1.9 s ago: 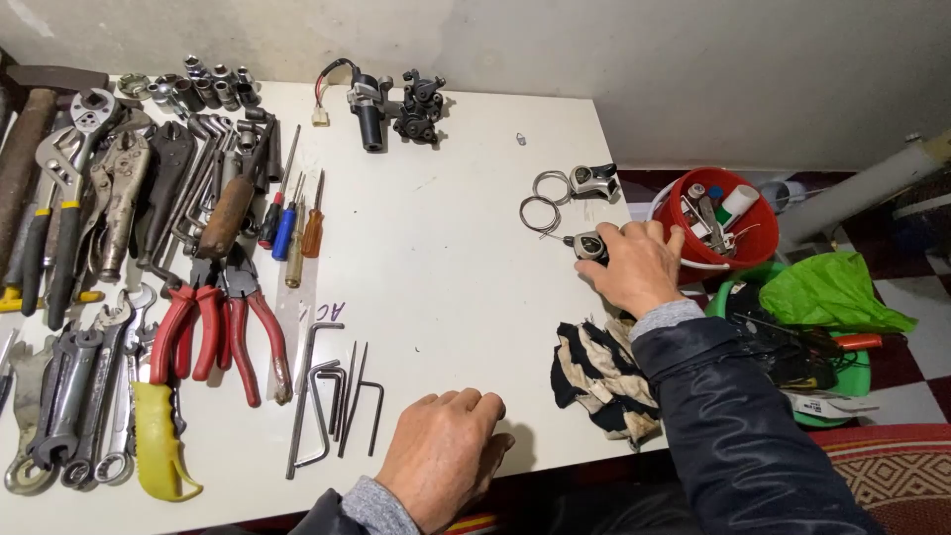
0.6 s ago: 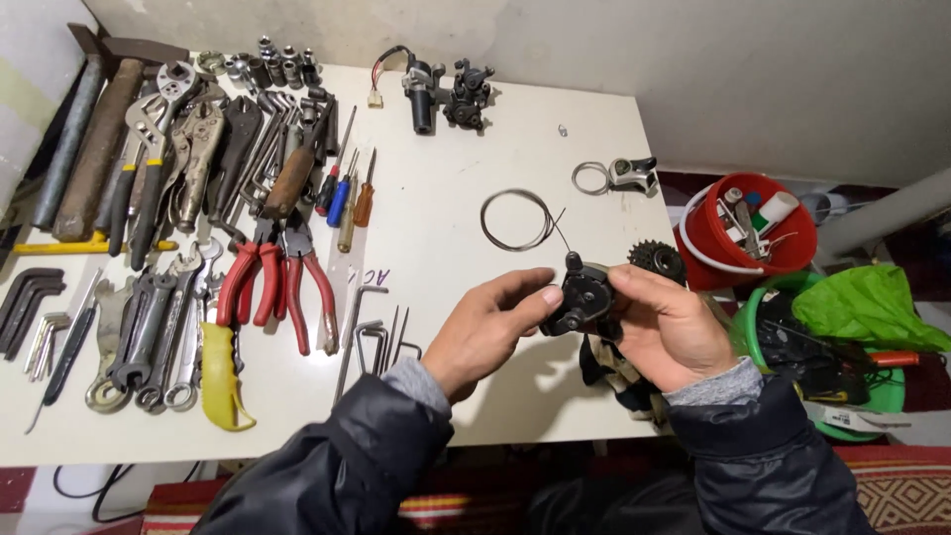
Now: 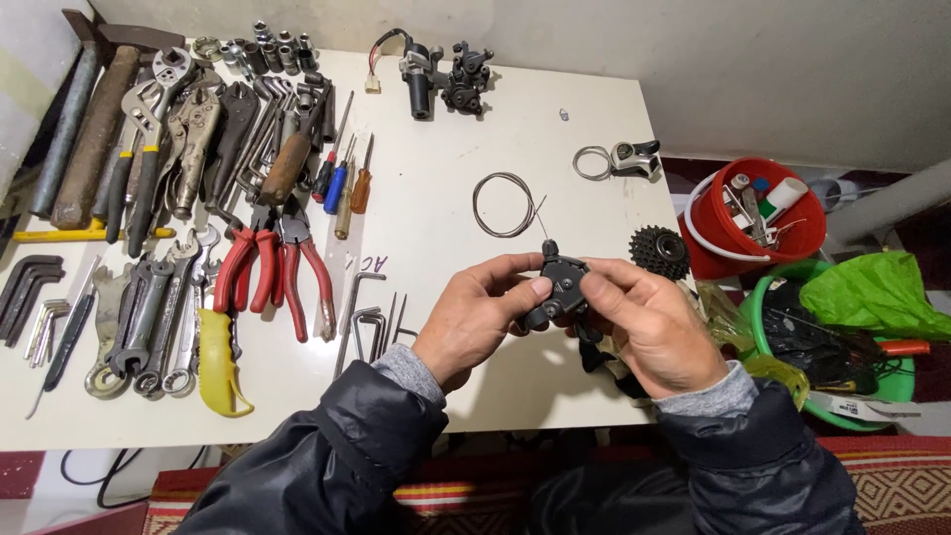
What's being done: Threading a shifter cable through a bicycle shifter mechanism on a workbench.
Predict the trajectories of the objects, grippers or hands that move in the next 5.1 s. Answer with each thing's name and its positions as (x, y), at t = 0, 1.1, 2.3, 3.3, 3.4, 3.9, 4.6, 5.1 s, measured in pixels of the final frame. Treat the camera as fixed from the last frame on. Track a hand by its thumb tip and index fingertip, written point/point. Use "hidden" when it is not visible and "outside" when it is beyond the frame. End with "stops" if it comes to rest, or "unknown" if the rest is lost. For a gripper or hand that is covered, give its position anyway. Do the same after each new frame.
black and silver bicycle shifter: (562, 288) (563, 291) (562, 291) (552, 299) (548, 300) (535, 295) (533, 304) (539, 339)
thin steel shifter cable: (504, 205) (503, 211) (500, 207) (491, 225) (487, 232) (482, 234) (484, 214) (558, 241)
left hand: (550, 281)/(547, 263) (555, 285)/(550, 264) (543, 291)/(544, 268) (550, 271)/(549, 275) (547, 272)/(548, 279) (533, 263)/(538, 280) (527, 257)/(530, 266) (568, 306)/(555, 303)
right hand: (593, 271)/(568, 270) (591, 280)/(565, 270) (597, 275)/(566, 264) (575, 281)/(558, 272) (580, 279)/(558, 273) (558, 335)/(569, 254) (555, 348)/(548, 270) (606, 256)/(582, 242)

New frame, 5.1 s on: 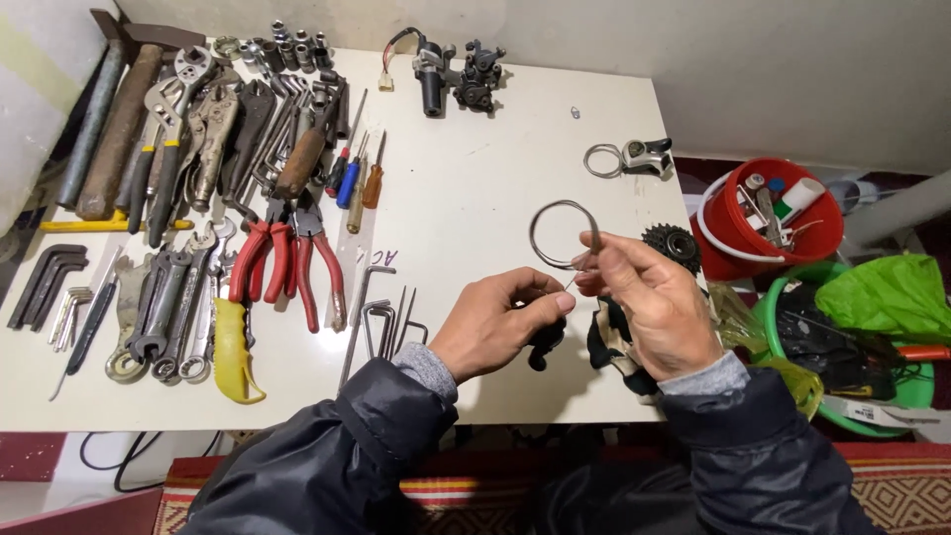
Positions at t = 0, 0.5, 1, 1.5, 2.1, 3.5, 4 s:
black and silver bicycle shifter: (544, 330) (535, 341) (529, 325) (537, 320) hidden (518, 333) (535, 322)
thin steel shifter cable: (565, 235) (556, 267) (547, 272) (534, 299) (512, 307) (524, 303) (532, 317)
left hand: (573, 297)/(561, 294) (571, 317)/(559, 315) (541, 279)/(536, 292) (531, 277)/(531, 280) (495, 253)/(516, 293) (519, 299)/(524, 294) (523, 312)/(530, 310)
right hand: (611, 247)/(587, 234) (565, 272)/(561, 271) (555, 276)/(552, 276) (558, 308)/(546, 293) (537, 328)/(537, 299) (536, 297)/(529, 291) (555, 295)/(543, 292)

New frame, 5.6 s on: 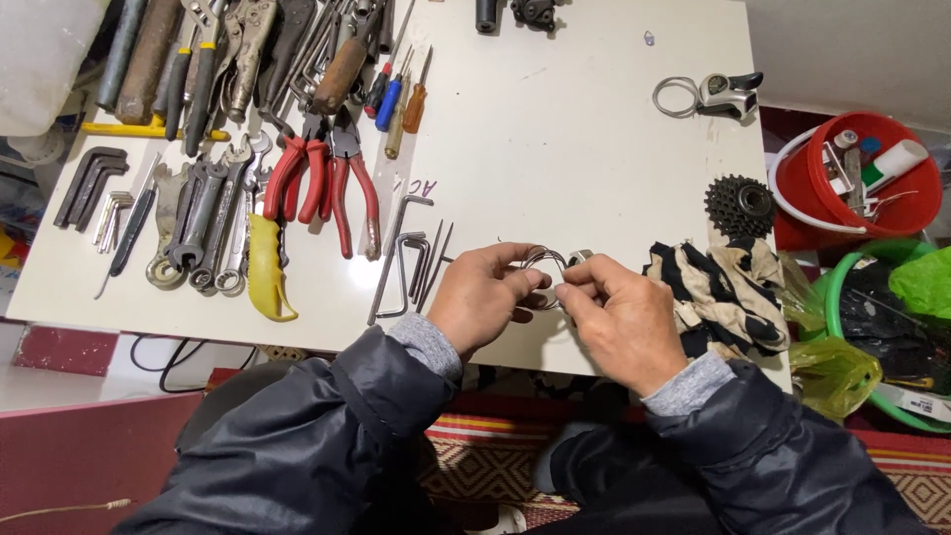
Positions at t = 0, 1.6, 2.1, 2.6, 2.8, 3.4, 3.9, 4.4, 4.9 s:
thin steel shifter cable: (542, 275) hidden (530, 291) (464, 299) (481, 288) (508, 285) (508, 289) (520, 289) (516, 301)

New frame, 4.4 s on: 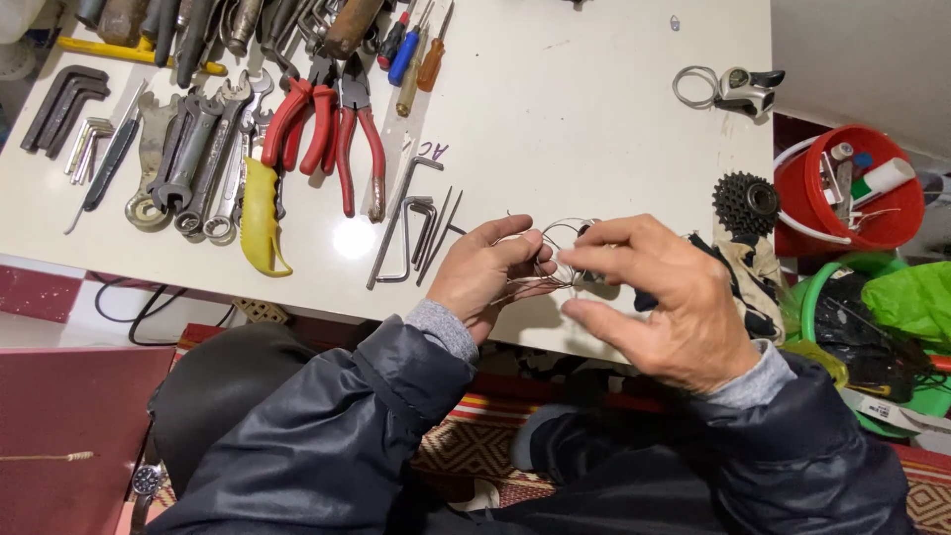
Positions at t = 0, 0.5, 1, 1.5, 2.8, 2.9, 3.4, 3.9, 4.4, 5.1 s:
thin steel shifter cable: (556, 254) (556, 264) (570, 243) (582, 243) (585, 251) (585, 250) (579, 238) (578, 239) (577, 245) (581, 249)
left hand: (537, 232)/(531, 223) (538, 242)/(532, 227) (510, 212)/(488, 213) (562, 268)/(561, 250) (578, 280)/(579, 273) (580, 282)/(582, 275) (556, 263)/(557, 257) (564, 265)/(557, 263) (555, 280)/(556, 259) (551, 272)/(549, 251)
right hand: (566, 296)/(560, 256) (572, 266)/(577, 265) (607, 230)/(612, 227) (606, 236)/(610, 231) (599, 246)/(584, 201) (599, 236)/(577, 197) (609, 215)/(598, 167) (581, 260)/(586, 210) (587, 244)/(592, 237) (575, 264)/(582, 262)

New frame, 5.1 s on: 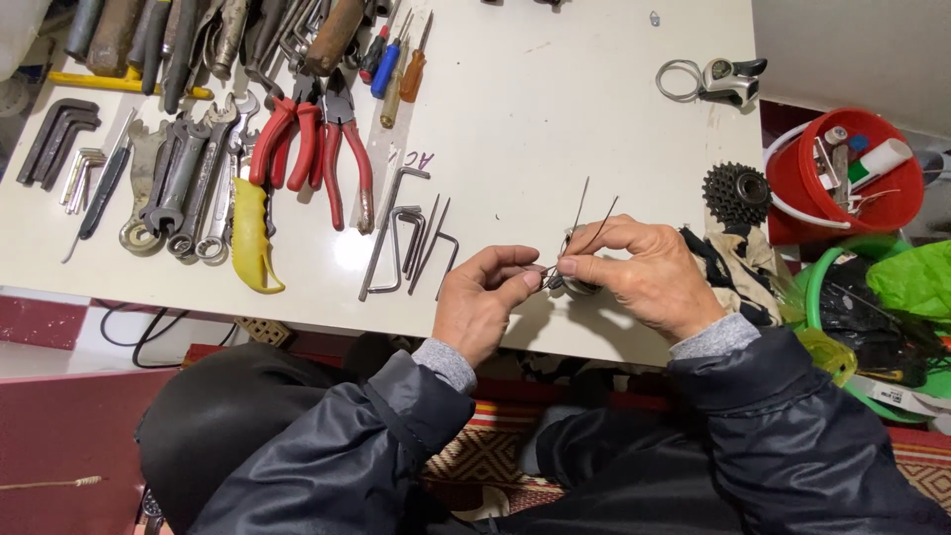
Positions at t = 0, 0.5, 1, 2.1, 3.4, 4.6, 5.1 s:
black and silver bicycle shifter: (575, 273) (575, 273) (575, 273) (575, 273) (596, 278) stops
thin steel shifter cable: (565, 250) (558, 251) (557, 255) (556, 257) (579, 216) (574, 224) (587, 242)
left hand: (538, 275)/(535, 254) (532, 268)/(533, 257) (526, 266)/(530, 259) (518, 270)/(530, 254) (592, 301)/(572, 276) (529, 205)/(534, 205) (572, 222)/(577, 216)
right hand: (559, 266)/(566, 263) (579, 228)/(588, 209) (579, 248)/(578, 245) (590, 246)/(588, 242) (606, 252)/(612, 212) (683, 202)/(688, 196) (621, 238)/(618, 230)

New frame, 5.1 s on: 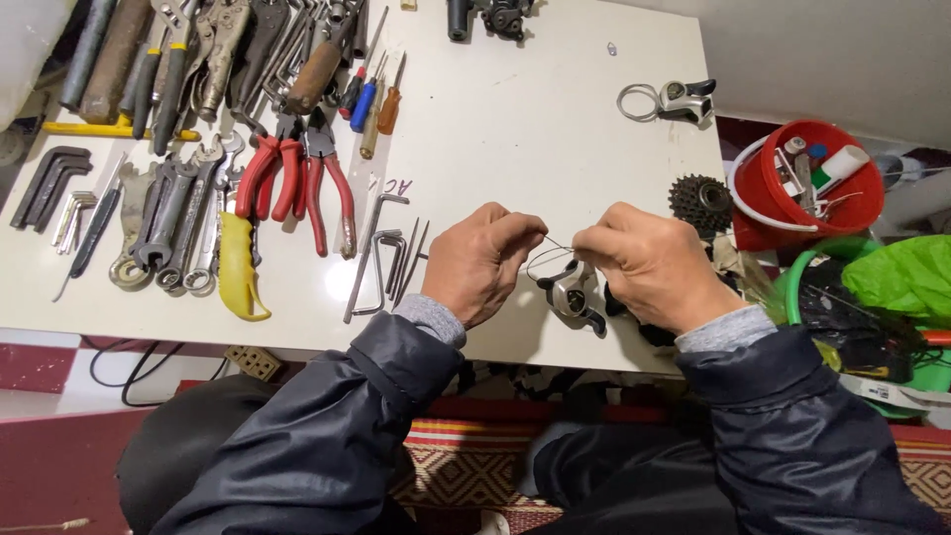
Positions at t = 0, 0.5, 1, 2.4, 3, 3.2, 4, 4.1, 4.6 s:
thin steel shifter cable: (554, 254) (561, 255) (558, 257) (553, 256) (456, 205) (455, 199) (451, 207) (452, 211) (466, 188)
left hand: (538, 236)/(543, 231) (533, 240)/(535, 239) (534, 245)/(535, 239) (531, 248)/(530, 227) (523, 276)/(519, 269) (532, 279)/(530, 276) (548, 296)/(544, 299) (549, 302)/(544, 305) (548, 306)/(543, 308)
right hand: (585, 248)/(582, 241) (631, 256)/(626, 243) (670, 268)/(656, 253) (599, 294)/(596, 291) (571, 299)/(554, 297) (583, 281)/(571, 268) (549, 272)/(546, 277) (534, 270)/(538, 284) (537, 259)/(538, 268)

